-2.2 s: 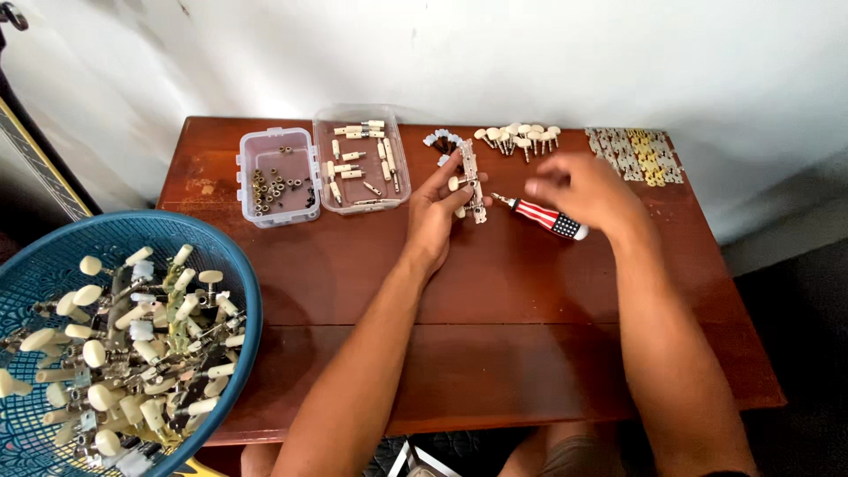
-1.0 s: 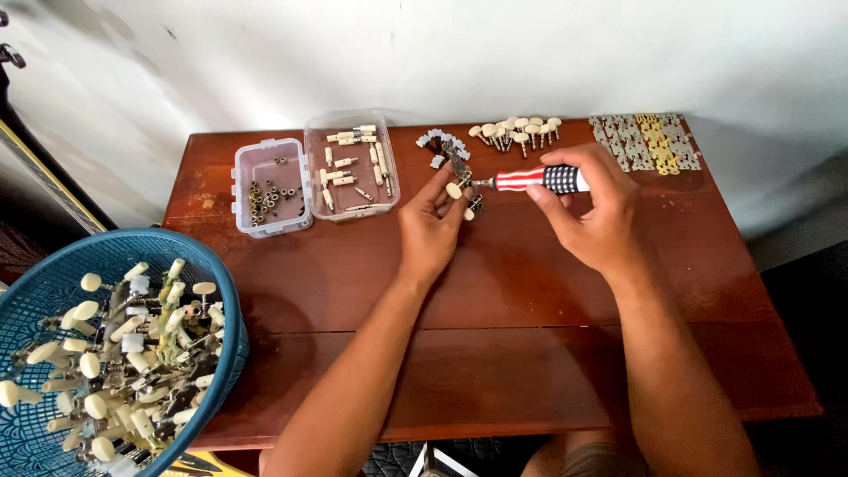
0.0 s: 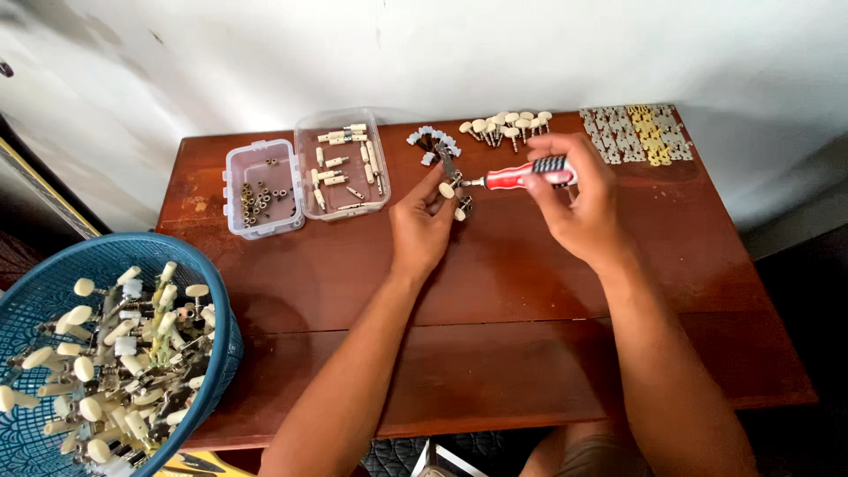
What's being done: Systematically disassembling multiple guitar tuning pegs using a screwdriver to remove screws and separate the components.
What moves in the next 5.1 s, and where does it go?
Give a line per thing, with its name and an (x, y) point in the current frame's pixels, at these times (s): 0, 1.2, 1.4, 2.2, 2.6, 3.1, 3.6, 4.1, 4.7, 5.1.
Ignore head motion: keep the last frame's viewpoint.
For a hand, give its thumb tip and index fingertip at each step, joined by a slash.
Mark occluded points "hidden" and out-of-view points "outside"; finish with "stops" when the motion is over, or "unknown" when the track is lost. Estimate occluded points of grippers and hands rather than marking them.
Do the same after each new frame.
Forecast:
flag-patterned screwdriver: (525, 175) (527, 178) (529, 182) (534, 177) (532, 182) (528, 186) (529, 188) (530, 203) (508, 210) (508, 210)
cream-knobbed tuning key: (447, 189) (452, 193) (454, 193) (456, 192) (451, 193) (446, 192) (445, 191) (425, 189) stops
left hand: (456, 193)/(440, 162) (464, 197)/(450, 168) (465, 197)/(452, 166) (465, 198)/(454, 167) (464, 201)/(451, 175) (456, 201)/(445, 179) (457, 200)/(448, 177) (443, 194)/(440, 173) (439, 191)/(434, 170) (439, 192)/(434, 170)
right hand: (527, 171)/(533, 140) (532, 179)/(532, 143) (534, 170)/(542, 141) (531, 185)/(540, 146) (532, 186)/(537, 157) (529, 186)/(533, 165) (532, 186)/(538, 170) (534, 213)/(535, 189) (487, 220)/(489, 206) (474, 221)/(481, 220)

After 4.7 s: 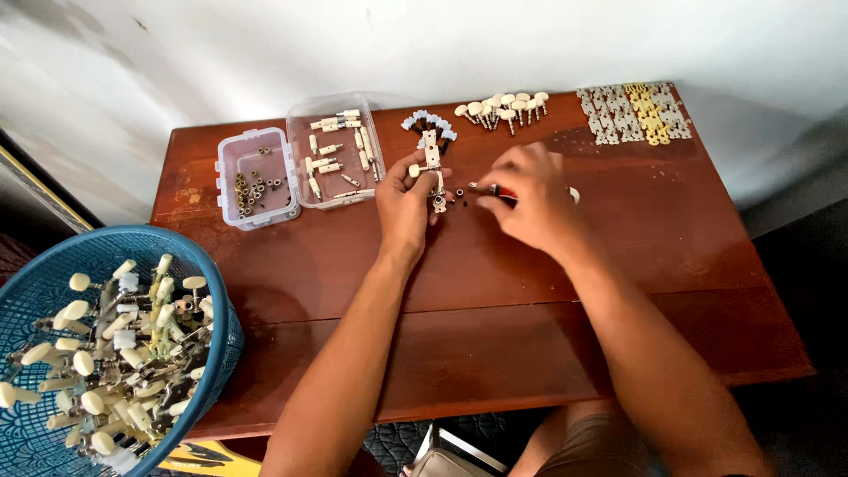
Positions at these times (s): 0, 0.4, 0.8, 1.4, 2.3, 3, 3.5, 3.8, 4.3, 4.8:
tiny dark screw: (465, 203) (475, 193) (487, 180) (547, 154) hidden hidden hidden hidden hidden hidden
small round metal gear: (460, 192) (460, 192) (460, 192) (460, 192) (460, 192) (460, 192) (460, 192) (460, 192) (460, 170) (479, 129)
right hand: (484, 204)/(486, 190) (471, 206)/(478, 204) (493, 175)/(494, 166) (556, 130)/(538, 173) (513, 160)/(513, 177) (262, 183)/(255, 178) (446, 154)/(440, 140) (466, 197)/(469, 185) (463, 173)/(466, 165) (485, 136)/(483, 122)

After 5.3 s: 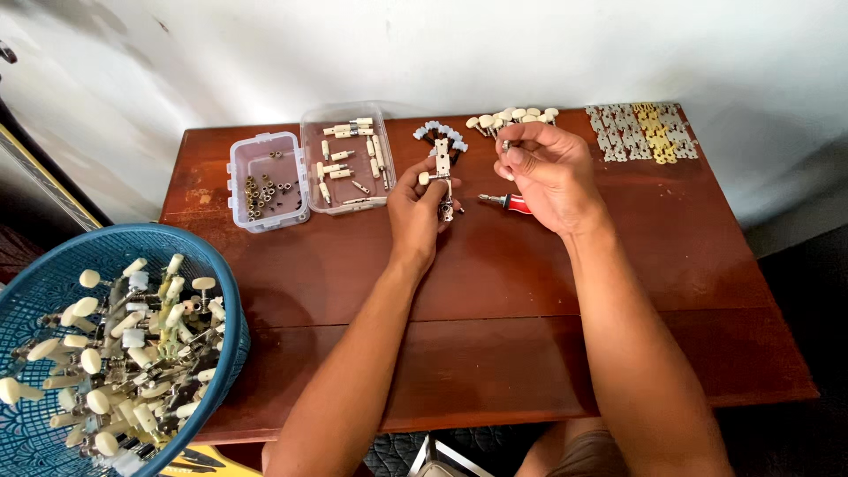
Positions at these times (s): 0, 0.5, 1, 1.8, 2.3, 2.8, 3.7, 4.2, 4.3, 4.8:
short metal string post: (460, 208) (460, 208) hidden hidden hidden hidden (480, 156) (469, 160) (447, 162) hidden
right hand: (505, 153)/(504, 132) (513, 148)/(506, 146) (360, 194)/(359, 183) (427, 151)/(423, 138) (462, 208)/(467, 197) (471, 217)/(465, 194) (492, 139)/(490, 151) (478, 164)/(479, 149) (456, 164)/(457, 152) (379, 174)/(370, 168)

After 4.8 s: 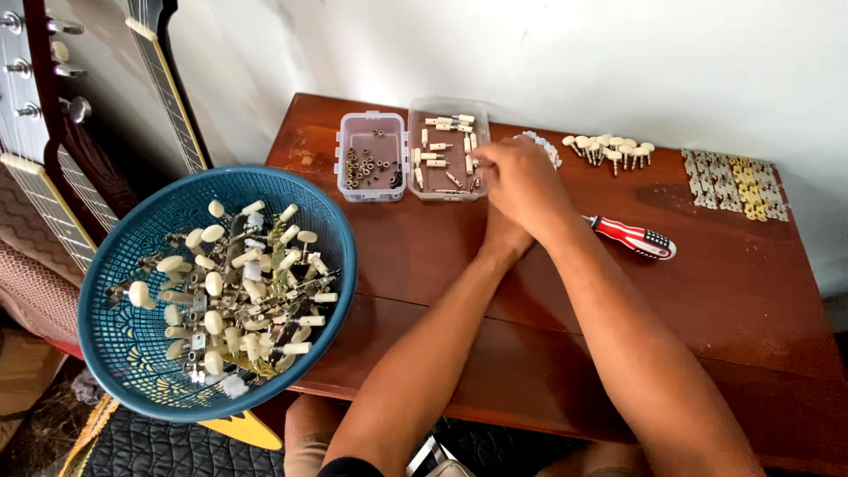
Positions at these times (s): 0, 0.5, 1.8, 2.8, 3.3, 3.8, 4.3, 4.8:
flag-patterned screwdriver: (621, 235) (622, 229) (613, 224) (613, 223) (613, 223) (613, 223) (619, 224) (675, 190)
metal tuning peg plate assembly: (554, 188) (558, 181) (562, 179) (581, 186) (567, 178) (562, 180) (564, 169) (559, 163)
cream-knobbed tuning key: (537, 183) (539, 180) (543, 180) (615, 175) (687, 157) (617, 139) hidden hidden
left hand: (543, 194)/(540, 169) (555, 187)/(554, 164) (561, 187)/(549, 157) (583, 212)/(571, 158) (568, 192)/(562, 159) (558, 195)/(557, 164) (566, 202)/(556, 151) (569, 206)/(545, 149)
right hand: (482, 170)/(476, 163) (619, 251)/(624, 217) (615, 243)/(620, 215) (619, 168)/(612, 160) (700, 159)/(697, 144) (620, 135)/(622, 126) (629, 233)/(636, 216) (671, 204)/(678, 175)

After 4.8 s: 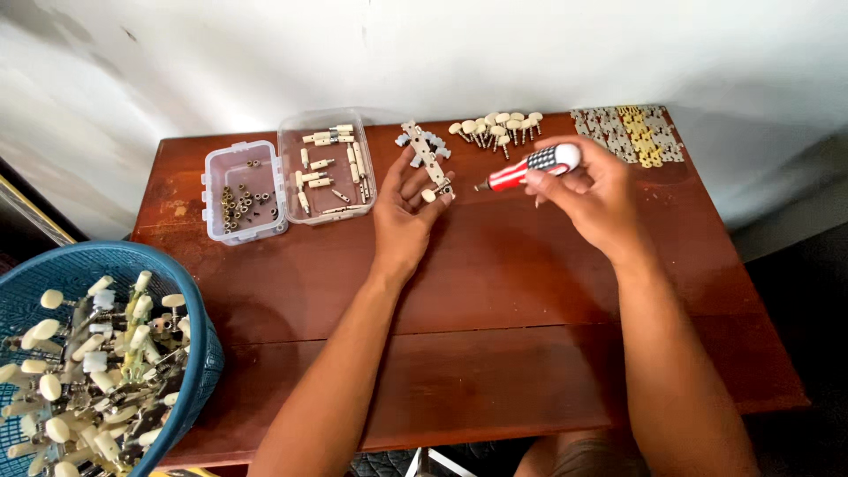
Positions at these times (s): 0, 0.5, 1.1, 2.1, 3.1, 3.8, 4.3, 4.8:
flag-patterned screwdriver: (527, 168) (517, 171) (495, 189) (507, 190) (515, 191) (517, 193) (517, 192) (517, 203)
left hand: (449, 202)/(411, 147) (452, 200)/(414, 149) (451, 205)/(418, 159) (454, 208)/(424, 162) stops
right hand: (530, 182)/(534, 150) (520, 181)/(529, 149) (498, 193)/(505, 174) (511, 197)/(512, 175) (505, 187)/(524, 158) (523, 184)/(524, 172) (517, 198)/(522, 170) (523, 221)/(521, 194)

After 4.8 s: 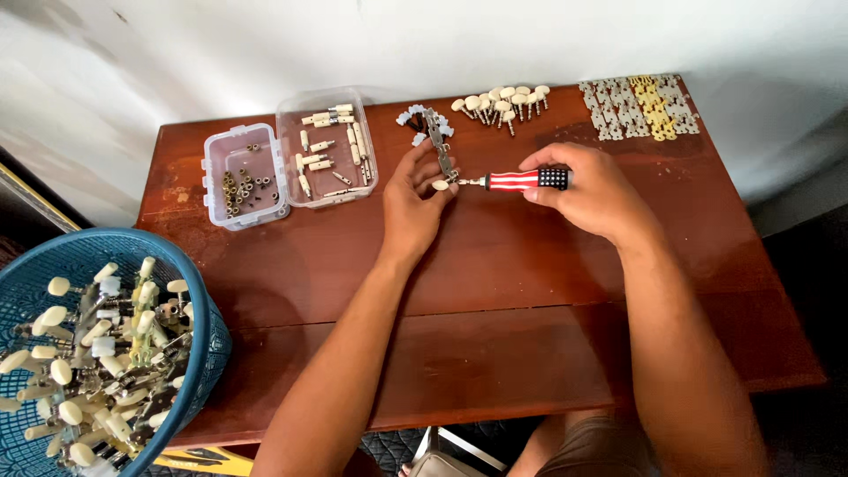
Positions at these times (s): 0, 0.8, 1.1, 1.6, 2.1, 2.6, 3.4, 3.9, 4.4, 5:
metal tuning peg plate assembly: (440, 147) (438, 148) (438, 146) (442, 145) (442, 145) (448, 148) (452, 151) (451, 149) (456, 151) (462, 148)
left hand: (455, 189)/(433, 138) (446, 189)/(430, 141) (447, 190)/(428, 140) (449, 188)/(433, 140) (451, 188)/(434, 140) (456, 191)/(441, 145) (454, 191)/(446, 150) (458, 185)/(445, 148) (457, 186)/(448, 147) (459, 184)/(454, 153)
right hand: (528, 200)/(526, 172) (529, 195)/(526, 173) (522, 192)/(519, 171) (524, 165)/(526, 166) (519, 171)/(519, 156) (530, 169)/(527, 160) (527, 189)/(526, 166) (531, 166)/(530, 169) (522, 193)/(520, 172) (522, 196)/(525, 176)

